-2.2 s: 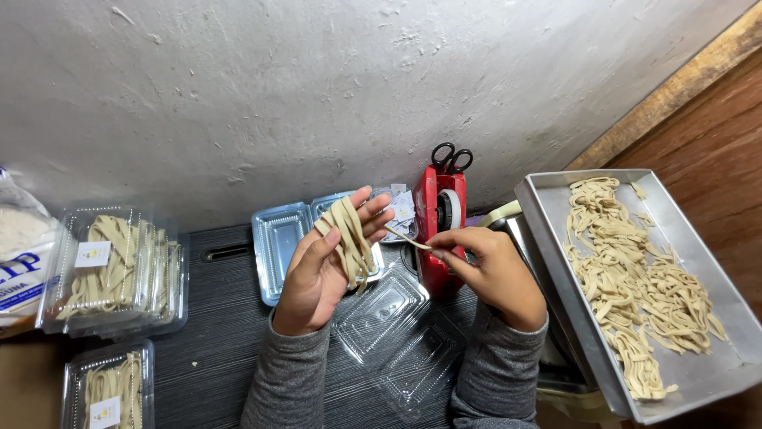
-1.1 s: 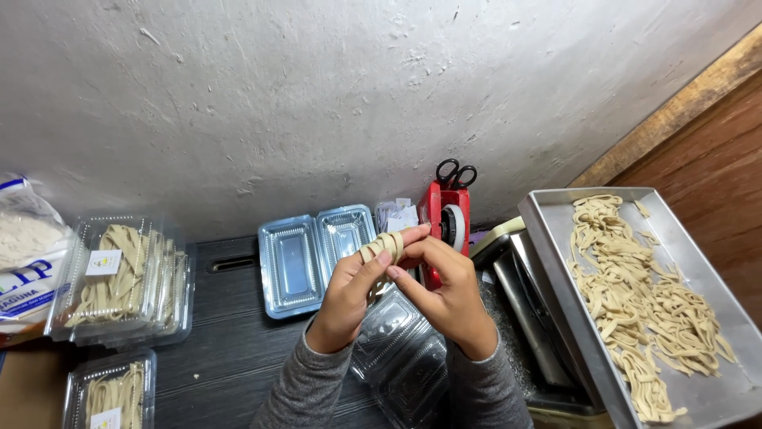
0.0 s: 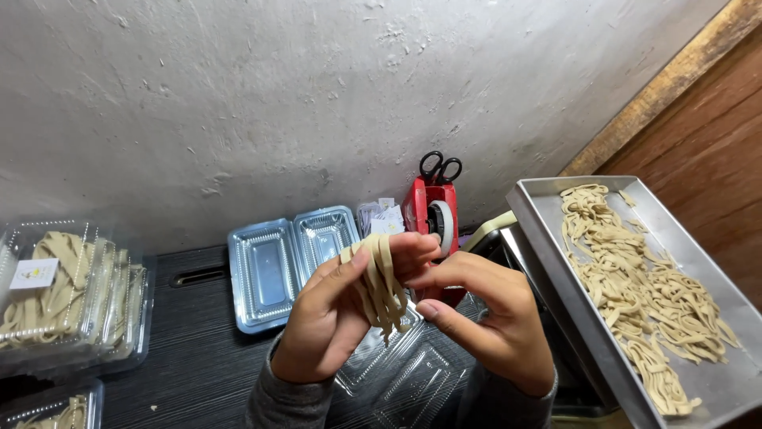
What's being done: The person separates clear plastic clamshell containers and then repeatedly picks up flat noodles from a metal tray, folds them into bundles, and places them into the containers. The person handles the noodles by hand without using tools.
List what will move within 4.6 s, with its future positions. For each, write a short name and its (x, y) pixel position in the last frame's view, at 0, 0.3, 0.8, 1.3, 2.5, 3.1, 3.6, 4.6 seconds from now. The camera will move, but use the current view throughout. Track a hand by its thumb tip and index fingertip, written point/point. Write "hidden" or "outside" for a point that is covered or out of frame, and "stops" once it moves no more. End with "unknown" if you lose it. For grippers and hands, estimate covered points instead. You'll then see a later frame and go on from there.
bundle of flat noodles: (379, 280) (371, 271) (351, 261) (354, 262) (344, 264) (353, 259) (330, 256) (340, 265)
left hand: (365, 248)/(423, 242) (365, 259)/(403, 215) (349, 256)/(376, 203) (347, 252)/(380, 204) (324, 244)/(366, 202) (352, 261)/(381, 204) (315, 257)/(343, 192) (315, 268)/(362, 201)
right hand: (419, 307)/(413, 285) (385, 312)/(393, 295) (380, 321)/(391, 316) (390, 287)/(387, 288) (406, 262)/(399, 247) (399, 253)/(403, 240) (399, 236)/(393, 218) (403, 244)/(382, 253)

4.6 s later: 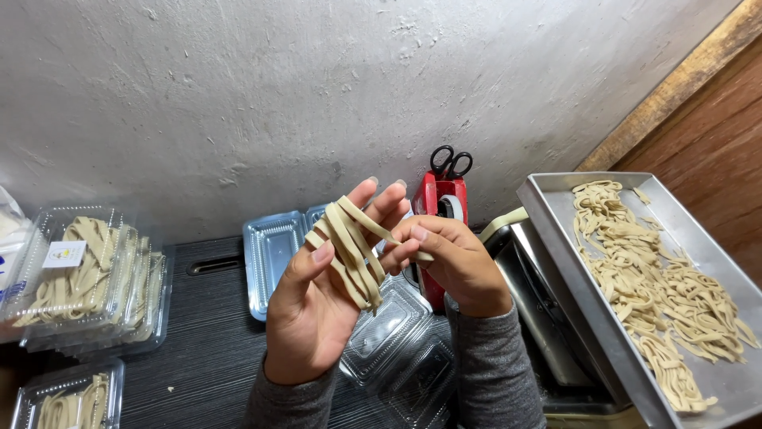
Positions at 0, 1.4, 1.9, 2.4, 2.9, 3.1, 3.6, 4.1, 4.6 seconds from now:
bundle of flat noodles: (351, 249) (338, 241) (380, 258) (407, 313) (406, 310) (418, 307) (379, 342) (320, 354) (310, 346)
left hand: (328, 246)/(373, 185) (327, 231)/(362, 183) (373, 252)/(427, 224) (397, 298)/(461, 337) (396, 305)/(456, 334) (420, 310)/(461, 344) (400, 364)/(416, 362) (342, 360)/(368, 366) (318, 341)/(352, 351)
right hand: (413, 232)/(392, 241) (387, 272)/(391, 264) (460, 235)/(413, 226) (429, 304)/(386, 252) (406, 300)/(382, 250) (417, 273)/(404, 274) (385, 318)/(375, 312) (361, 298)/(353, 292) (336, 290)/(327, 295)

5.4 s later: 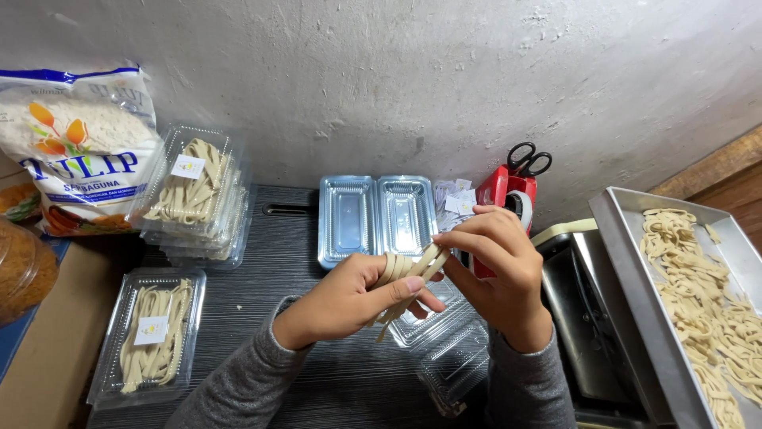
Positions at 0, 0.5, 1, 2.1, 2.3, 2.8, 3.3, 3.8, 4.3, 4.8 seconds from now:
bundle of flat noodles: (406, 279) (411, 277) (414, 278) (363, 241) (357, 243) (351, 239) (337, 230) (369, 239) (358, 242) (352, 238)
left hand: (419, 284)/(435, 302) (424, 279)/(438, 286) (433, 298)/(456, 286) (371, 253)/(404, 233) (378, 248)/(394, 215) (371, 236)/(386, 204) (351, 223)/(369, 191) (328, 228)/(400, 201) (325, 216)/(384, 194) (337, 230)/(392, 206)
right hand: (431, 248)/(436, 242) (441, 233)/(443, 237) (424, 230)/(426, 230) (386, 277)/(379, 266) (370, 285)/(377, 282) (357, 285)/(359, 282) (347, 306)/(343, 283) (357, 303)/(346, 282) (349, 313)/(344, 309) (391, 279)/(379, 246)

